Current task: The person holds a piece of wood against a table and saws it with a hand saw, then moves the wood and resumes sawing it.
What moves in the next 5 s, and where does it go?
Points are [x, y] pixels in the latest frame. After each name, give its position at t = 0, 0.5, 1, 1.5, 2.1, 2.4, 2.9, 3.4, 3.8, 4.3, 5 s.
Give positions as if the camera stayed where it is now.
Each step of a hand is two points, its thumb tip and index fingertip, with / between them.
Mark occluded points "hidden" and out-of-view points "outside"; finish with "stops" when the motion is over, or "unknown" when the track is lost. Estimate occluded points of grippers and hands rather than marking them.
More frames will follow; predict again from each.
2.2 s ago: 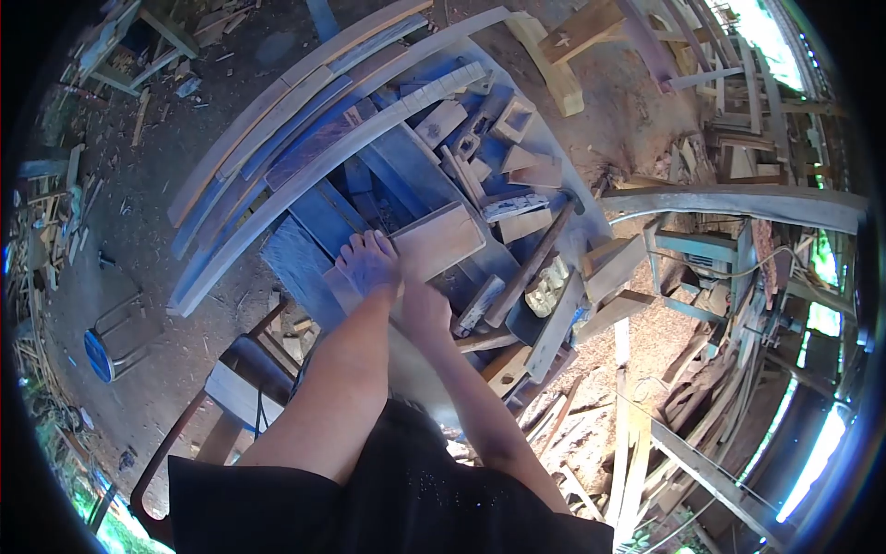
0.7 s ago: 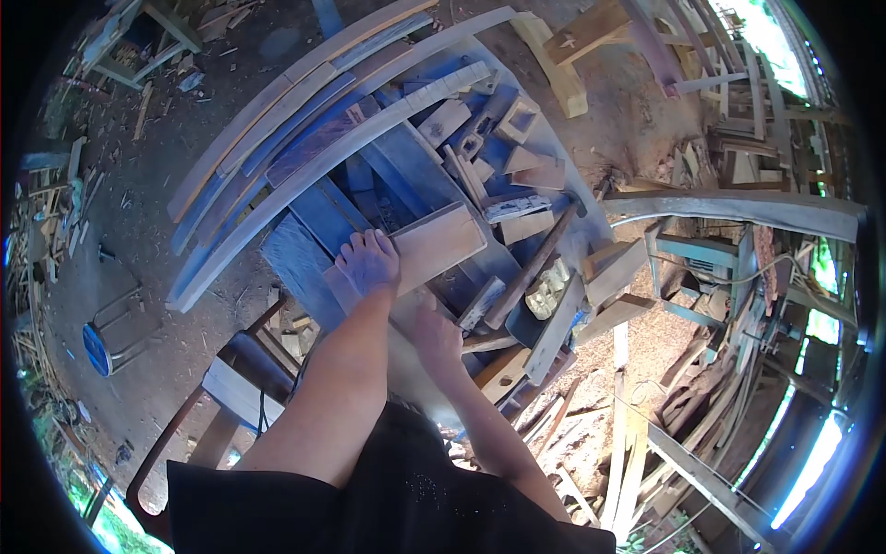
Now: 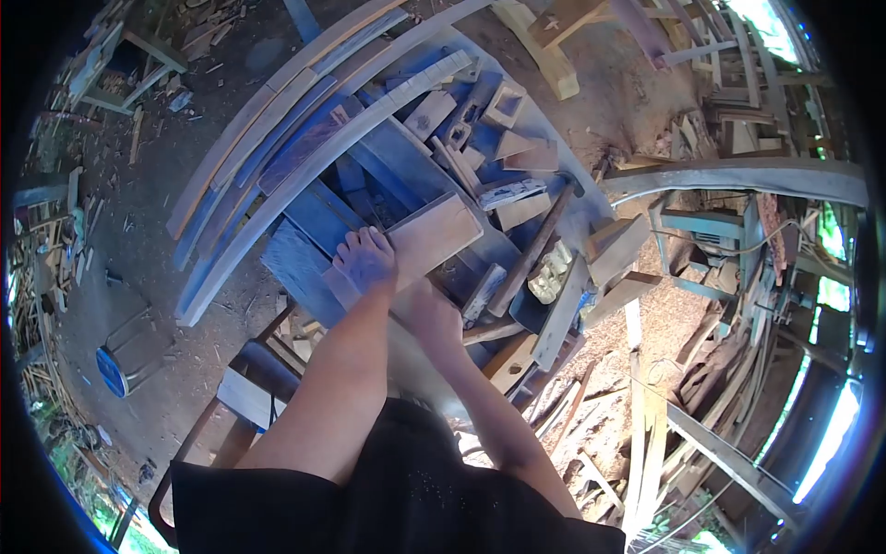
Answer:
thin hand saw with blue handle: [408, 276] [401, 267] [398, 250] [397, 247] [395, 242] stops
left hand: [374, 229]/[369, 235] [372, 229]/[368, 236] [376, 237]/[369, 237] [284, 390]/[285, 405] [303, 424]/[315, 436] [319, 448]/[331, 457] [327, 457]/[340, 463] [327, 464]/[339, 468] [328, 466]/[340, 468] [327, 463]/[338, 464] [313, 447]/[325, 449]
right hand: [419, 298]/[422, 290] [415, 293]/[419, 281] [410, 275]/[414, 267] [407, 272]/[413, 263] [407, 269]/[412, 256] [406, 268]/[409, 255] [407, 269]/[410, 257] [406, 264]/[411, 249] stops

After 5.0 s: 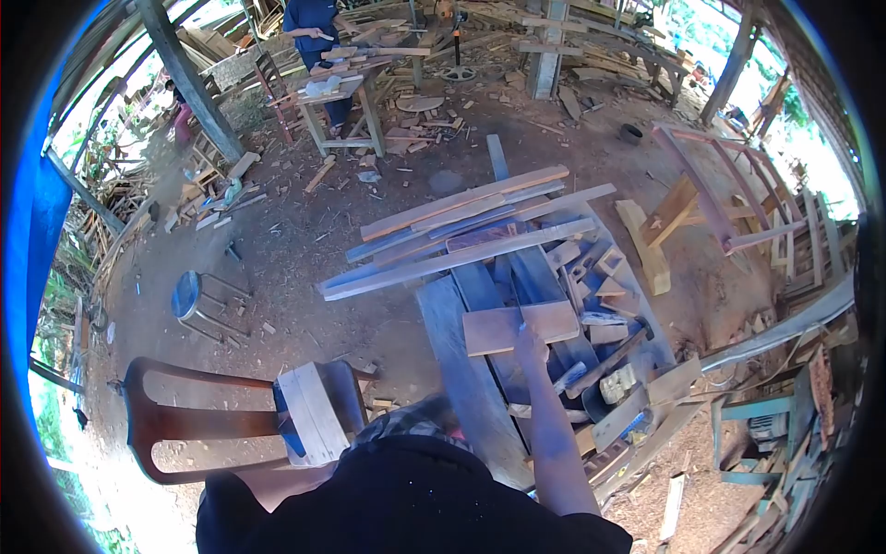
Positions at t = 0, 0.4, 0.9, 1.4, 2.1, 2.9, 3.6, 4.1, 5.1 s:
left hand: [350, 449]/[357, 460] [375, 403]/[375, 415] [514, 302]/[507, 303] [503, 297]/[496, 306] [506, 296]/[500, 305] [511, 303]/[504, 309] stops
right hand: [523, 334]/[527, 326] [523, 332]/[528, 332] [521, 333]/[527, 332] [525, 345]/[529, 349] stops

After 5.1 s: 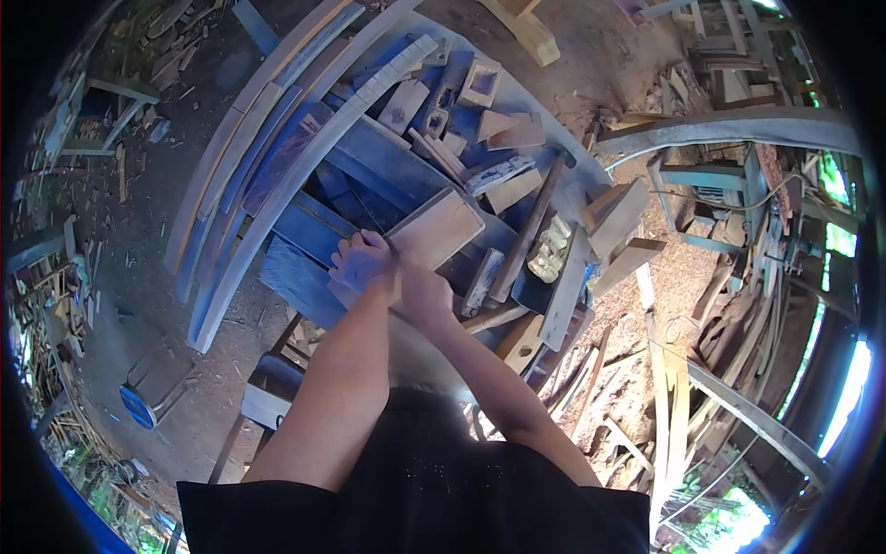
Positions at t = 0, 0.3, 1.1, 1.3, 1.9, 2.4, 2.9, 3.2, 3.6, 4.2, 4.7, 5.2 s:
thin hand saw with blue handle: [383, 237] [400, 262] [398, 256] [389, 240] [387, 236] [381, 230] [402, 261] [383, 236] [400, 258] [402, 259] [387, 241] [401, 261]

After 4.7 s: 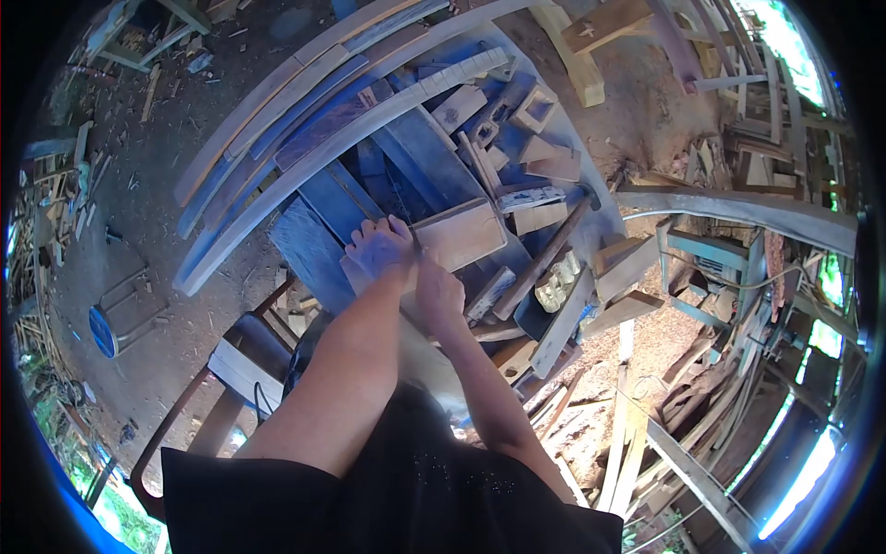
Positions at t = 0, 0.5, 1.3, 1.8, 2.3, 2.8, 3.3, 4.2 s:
thin hand saw with blue handle: [413, 233] [421, 256] [422, 259] [424, 264] [412, 232] [415, 245] [425, 269] [421, 256]
right hand: [428, 274]/[432, 269] [432, 284]/[436, 275] [431, 287]/[437, 281] [435, 298]/[439, 286] [428, 279]/[433, 270] [430, 282]/[435, 274] [437, 302]/[442, 294] [432, 289]/[438, 284]

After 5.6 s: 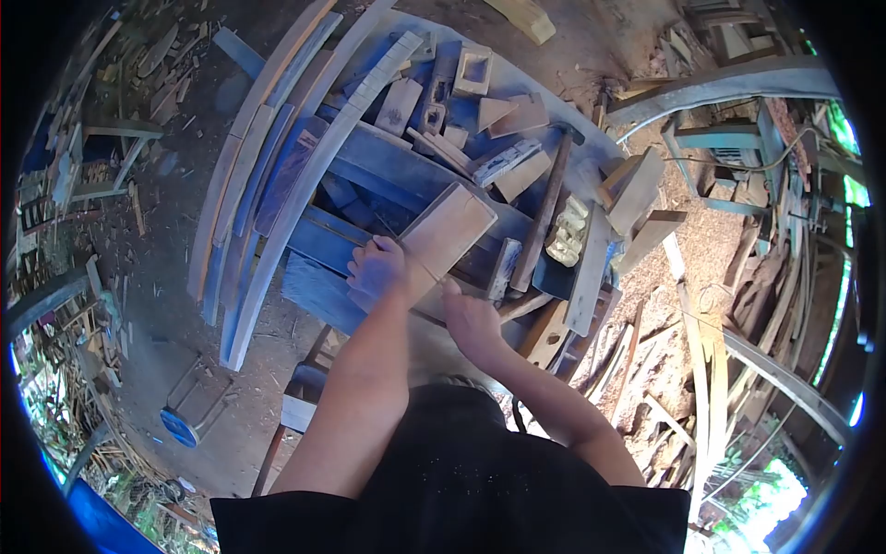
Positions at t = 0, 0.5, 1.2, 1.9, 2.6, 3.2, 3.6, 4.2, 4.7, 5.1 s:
rectangular wooden block: [426, 249] [428, 245] [428, 247] [429, 245] [429, 245] [422, 252] [422, 257] [437, 288] [431, 287] [393, 255]
thin hand saw with blue handle: [418, 263] [412, 255] [416, 258] [412, 252] [393, 233] [471, 304] [556, 325] [540, 344] [540, 350] [450, 291]
left hand: [377, 238]/[377, 248] [378, 240]/[378, 249] [379, 238]/[376, 247] [381, 239]/[377, 248] [379, 238]/[376, 247] [375, 238]/[376, 247] [401, 241]/[383, 242] [440, 302]/[410, 274] [433, 304]/[412, 285] [386, 276]/[371, 249]
right hand: [446, 294]/[447, 286] [443, 295]/[443, 284] [445, 296]/[447, 286] [447, 298]/[449, 289] [438, 285]/[437, 275] [498, 353]/[501, 343] [549, 382]/[553, 378] [542, 393]/[547, 391] [534, 397]/[540, 394] [466, 357]/[473, 350]

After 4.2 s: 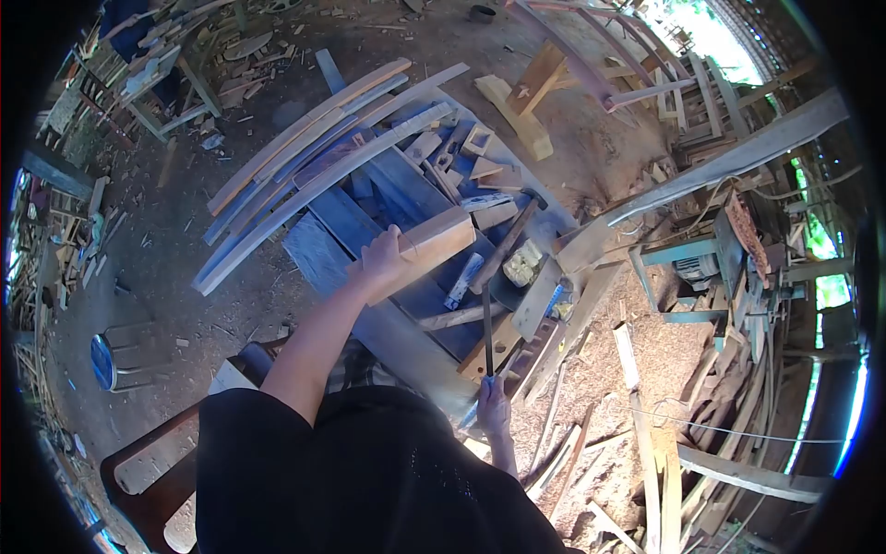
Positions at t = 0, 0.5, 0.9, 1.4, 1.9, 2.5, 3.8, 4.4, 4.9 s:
rectangular wooden block: [414, 256] [410, 251] [391, 220] [392, 218] [390, 219] [388, 222] [391, 215] stops
thin hand saw with blue handle: [487, 331] [487, 333] [426, 245] [390, 217] [389, 219] [385, 205] [391, 209] [391, 203] [386, 183]
left hand: [413, 267]/[398, 240] [407, 268]/[398, 244] [380, 235]/[378, 211] [378, 235]/[372, 213] [373, 226]/[372, 213] [378, 237]/[371, 213] [378, 221]/[375, 206] [380, 230]/[376, 208] [383, 229]/[377, 207]
right hand: [484, 383]/[489, 384] [476, 382]/[482, 384] [424, 303]/[431, 303] [398, 260]/[406, 260] [399, 257]/[406, 257] [396, 247]/[402, 246] [399, 243]/[405, 241] [397, 238]/[405, 238] [392, 227]/[403, 218]

